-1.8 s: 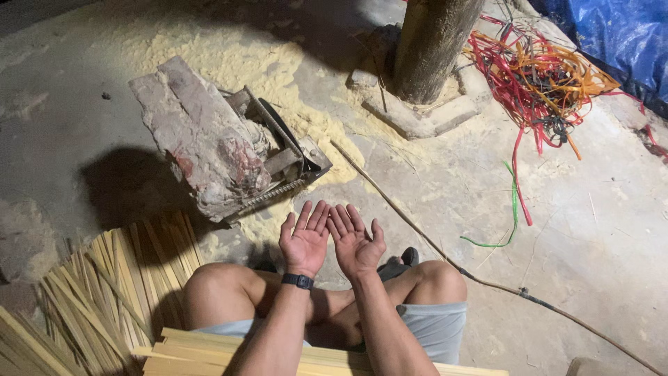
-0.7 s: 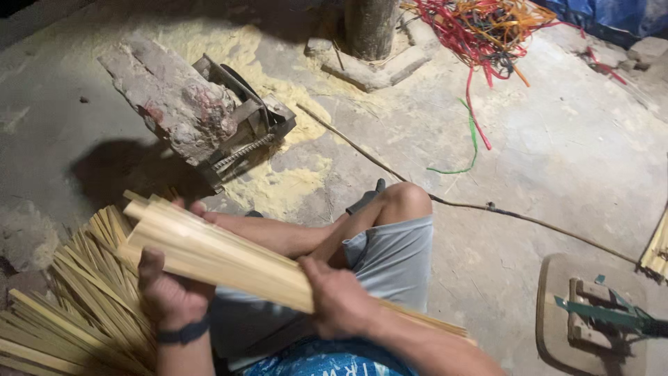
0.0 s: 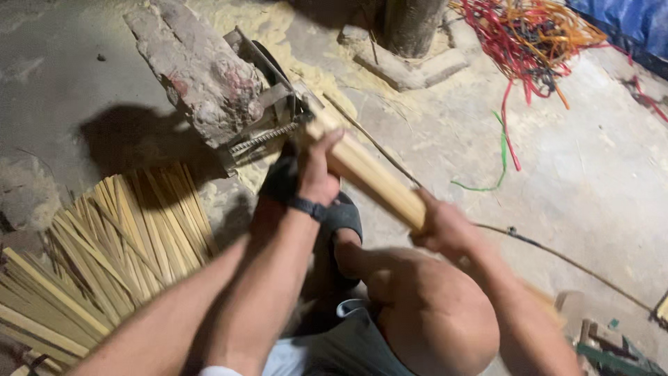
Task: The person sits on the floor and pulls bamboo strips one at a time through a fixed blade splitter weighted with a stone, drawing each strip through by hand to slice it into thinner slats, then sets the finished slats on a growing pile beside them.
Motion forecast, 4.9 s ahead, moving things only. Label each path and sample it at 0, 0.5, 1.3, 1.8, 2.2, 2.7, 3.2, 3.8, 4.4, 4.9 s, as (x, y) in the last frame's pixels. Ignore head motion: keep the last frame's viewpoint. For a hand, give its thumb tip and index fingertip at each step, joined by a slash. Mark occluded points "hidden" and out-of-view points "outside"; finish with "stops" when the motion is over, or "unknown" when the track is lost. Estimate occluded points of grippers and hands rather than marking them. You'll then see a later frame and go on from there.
bundle of bamboo strips: (402, 204) (359, 231) (347, 214) (340, 205) stops
single bamboo strip: hidden (352, 199) (348, 183) (342, 161) (334, 151) hidden hidden hidden hidden hidden
single bamboo strip: hidden hidden hidden hidden hidden hidden (350, 174) (337, 152) hidden hidden
single bamboo strip: hidden hidden hidden hidden hidden hidden hidden hidden (348, 172) (335, 154)
left hand: (339, 130)/(336, 124) (324, 179)/(331, 177) (321, 169)/(329, 167) (311, 157)/(313, 156) (314, 158)/(316, 157) (315, 156)/(319, 155) (314, 157)/(314, 154) (313, 156)/(317, 156) (315, 152)/(321, 152) (312, 155)/(314, 154)
right hand: (408, 240)/(408, 182) (360, 204)/(358, 196) (351, 186)/(347, 175) (339, 158)/(336, 151) (324, 141)/(321, 137) (345, 176)/(346, 171) (344, 172)/(343, 168) (322, 144)/(324, 140) (343, 165)/(340, 165) (327, 149)/(325, 145)

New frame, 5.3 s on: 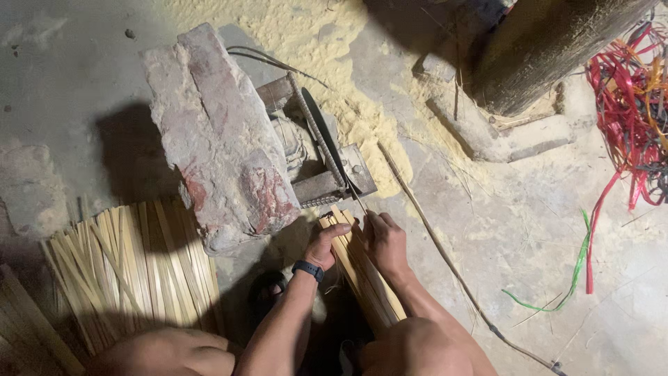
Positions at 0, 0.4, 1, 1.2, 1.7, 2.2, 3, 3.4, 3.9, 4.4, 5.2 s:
right hand: (368, 221)/(366, 212) (386, 237)/(382, 223) (362, 222)/(362, 209) (378, 237)/(377, 230) (364, 217)/(363, 207) (375, 253)/(374, 243) (369, 229)/(367, 213) (376, 255)/(374, 253) (365, 227)/(369, 217) (383, 246)/(385, 228) (358, 217)/(363, 205)

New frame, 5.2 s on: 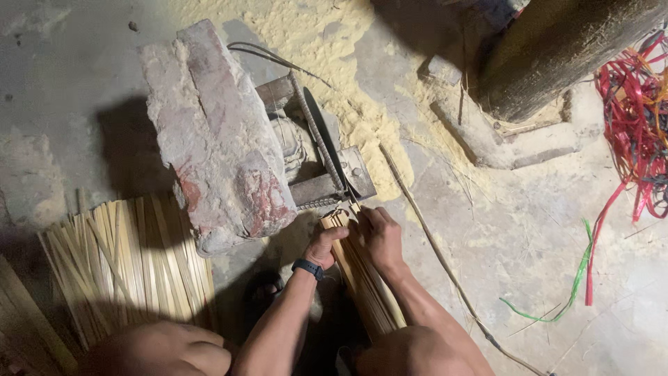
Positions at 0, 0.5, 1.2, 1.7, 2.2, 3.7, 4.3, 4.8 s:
right hand: (357, 222)/(362, 210) (364, 270)/(370, 260) (368, 221)/(366, 217) (381, 248)/(389, 229) (382, 256)/(381, 250) (381, 248)/(380, 240) (362, 218)/(363, 219) (375, 252)/(375, 246)

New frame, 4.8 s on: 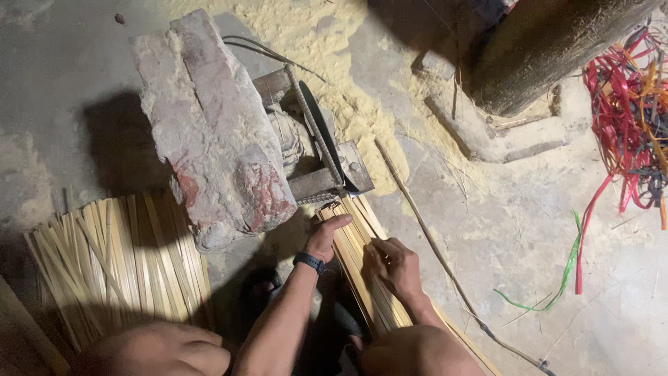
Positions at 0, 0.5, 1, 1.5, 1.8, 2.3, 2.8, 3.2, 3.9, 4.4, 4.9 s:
right hand: (371, 247)/(371, 241) (363, 229)/(364, 217) (370, 248)/(373, 235) (361, 222)/(359, 202) (378, 244)/(386, 229) (373, 230)/(371, 222) (377, 241)/(384, 224) (382, 251)/(380, 242) (358, 208)/(358, 206) (377, 250)/(376, 241) (376, 236)/(384, 237)

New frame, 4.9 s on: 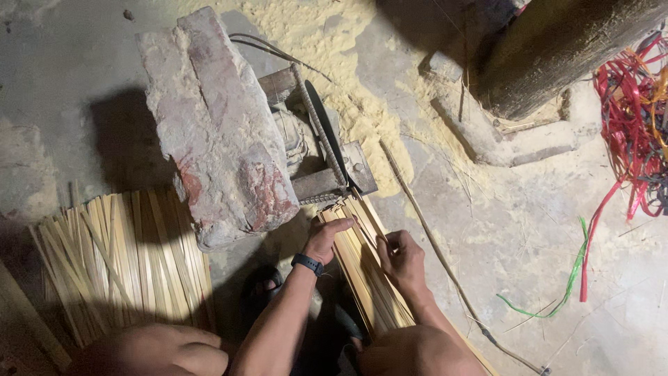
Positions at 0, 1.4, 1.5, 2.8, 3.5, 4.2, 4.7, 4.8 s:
right hand: (379, 238)/(387, 240) (365, 218)/(363, 210) (365, 218)/(364, 211) (378, 258)/(373, 252) (383, 244)/(383, 239) (381, 244)/(388, 227) (380, 256)/(378, 236) (378, 257)/(377, 237)

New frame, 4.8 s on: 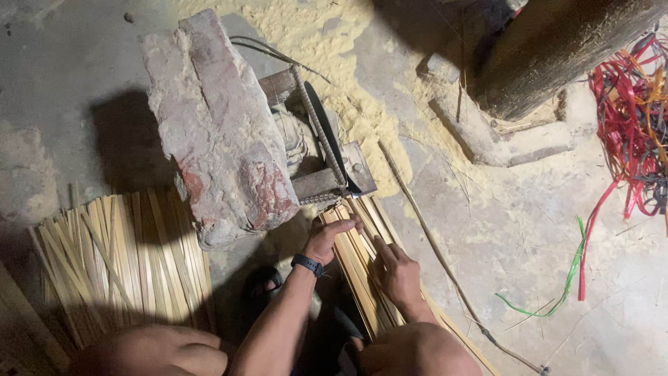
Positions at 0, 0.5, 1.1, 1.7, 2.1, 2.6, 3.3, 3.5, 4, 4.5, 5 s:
right hand: (377, 257)/(376, 237) (387, 251)/(384, 239) (364, 218)/(362, 205) (378, 236)/(375, 223) (382, 236)/(378, 221) (370, 226)/(370, 218) (380, 247)/(378, 242) (364, 226)/(369, 221) (366, 259)/(372, 245) (375, 247)/(377, 241) (362, 215)/(364, 216)

